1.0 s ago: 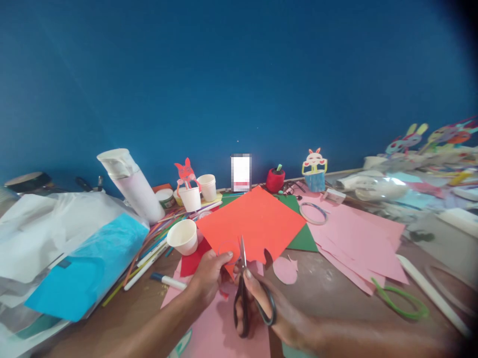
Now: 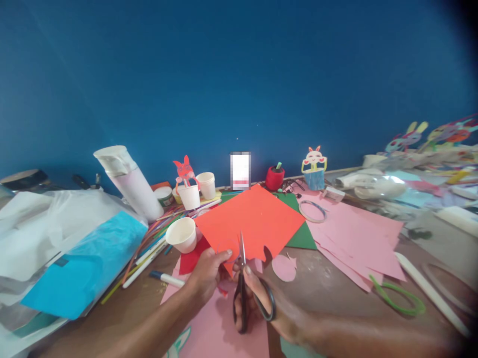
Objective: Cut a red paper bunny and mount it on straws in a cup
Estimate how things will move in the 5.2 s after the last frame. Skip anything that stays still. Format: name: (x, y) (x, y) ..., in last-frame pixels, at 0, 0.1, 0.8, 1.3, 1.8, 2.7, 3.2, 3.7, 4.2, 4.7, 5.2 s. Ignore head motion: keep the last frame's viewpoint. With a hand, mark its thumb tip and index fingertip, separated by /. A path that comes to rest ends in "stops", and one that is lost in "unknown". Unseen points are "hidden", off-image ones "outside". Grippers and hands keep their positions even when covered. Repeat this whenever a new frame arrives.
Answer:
right hand: (247, 265)/(232, 286) (248, 265)/(232, 284) (248, 267)/(233, 287) (247, 268)/(238, 287) (246, 267)/(234, 284) (248, 267)/(236, 282) (247, 267)/(236, 287) (248, 267)/(236, 284) (247, 265)/(240, 291) (245, 265)/(239, 292) (247, 263)/(242, 301)

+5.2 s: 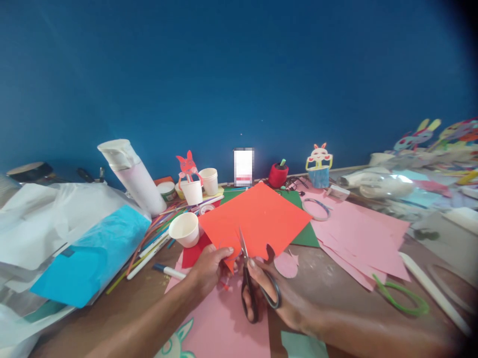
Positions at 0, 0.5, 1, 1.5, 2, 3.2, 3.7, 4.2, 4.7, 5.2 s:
black-handled scissors: (250, 271) (251, 270) (250, 270) (251, 270) (252, 270) (256, 264) (255, 262) stops
right hand: (250, 259)/(244, 296) (250, 258)/(246, 299) (248, 259)/(243, 292) (250, 259)/(246, 296) (250, 260)/(251, 298) (249, 264)/(264, 281) (253, 251)/(252, 270) (252, 251)/(248, 267) (251, 253)/(249, 270) (252, 254)/(252, 273)

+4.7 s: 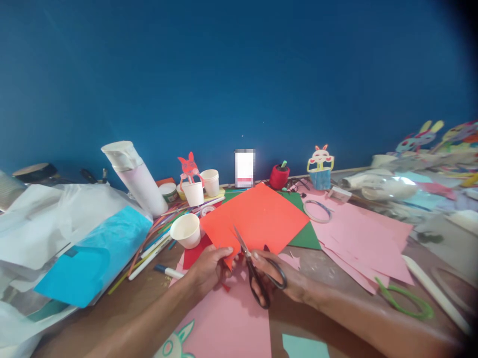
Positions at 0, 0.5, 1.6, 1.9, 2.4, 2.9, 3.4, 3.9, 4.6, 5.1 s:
red paper sheet: (255, 221) (255, 221) (256, 221) (256, 221) (258, 224) (259, 224) (264, 226) stops
left hand: (234, 249)/(236, 252) (235, 250)/(236, 252) (235, 249)/(237, 255) (235, 250)/(236, 255) (236, 252)/(237, 257) (235, 253)/(236, 263) (236, 252)/(235, 255) (234, 253)/(233, 257) stops
right hand: (252, 254)/(250, 272) (253, 255)/(253, 275) (250, 257)/(252, 271) (249, 257)/(251, 270) (252, 255)/(251, 274) (253, 266)/(251, 277) (253, 266)/(251, 280) (255, 260)/(260, 282) (252, 255)/(248, 277) (252, 257)/(247, 275)

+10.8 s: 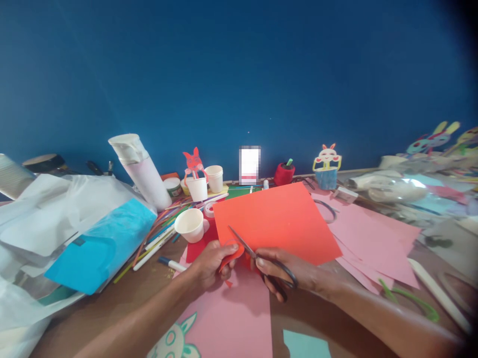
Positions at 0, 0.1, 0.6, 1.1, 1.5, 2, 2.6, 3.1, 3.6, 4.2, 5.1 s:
red paper sheet: (277, 226) (277, 226) (277, 226) (279, 227) (280, 227) (279, 229) (280, 229) (280, 230) (285, 238) (290, 260) (289, 263)
black-handled scissors: (259, 261) (259, 261) (259, 261) (260, 261) (260, 260) (260, 260) (261, 260) (260, 260) (263, 249) (261, 257) (255, 265)
left hand: (240, 245)/(234, 255) (241, 245)/(234, 255) (241, 247)/(233, 257) (240, 248)/(234, 258) (240, 249)/(234, 258) (241, 249)/(235, 259) (240, 250)/(235, 260) (241, 248)/(236, 258) (230, 233)/(237, 239) (241, 261)/(243, 266) (235, 241)/(234, 249)
right hand: (256, 260)/(262, 273) (257, 262)/(262, 273) (258, 260)/(261, 275) (257, 258)/(261, 273) (258, 262)/(266, 276) (258, 261)/(261, 274) (258, 262)/(266, 276) (257, 262)/(266, 274) (266, 240)/(255, 259) (263, 243)/(259, 268) (255, 256)/(251, 273)

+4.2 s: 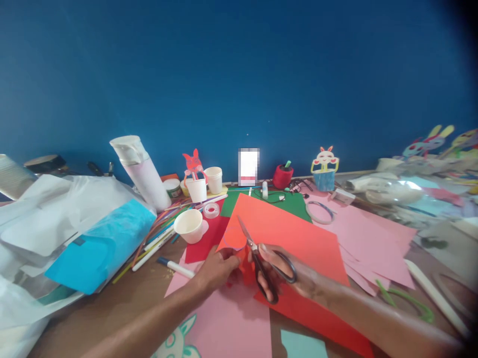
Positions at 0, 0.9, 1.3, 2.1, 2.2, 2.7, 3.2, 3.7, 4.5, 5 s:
black-handled scissors: (258, 257) (253, 265) (253, 265) (253, 266) (253, 266) (253, 265) (253, 266) (253, 264) stops
left hand: (240, 261)/(241, 267) (233, 241)/(233, 250) (234, 243)/(236, 251) stops
right hand: (261, 243)/(257, 268) (253, 256)/(249, 273) (254, 256)/(248, 274) (254, 257)/(252, 281) (255, 257)/(252, 282) (256, 257)/(254, 283) (255, 258)/(255, 280) (253, 257)/(252, 277) (251, 259)/(252, 276) (252, 258)/(253, 272)

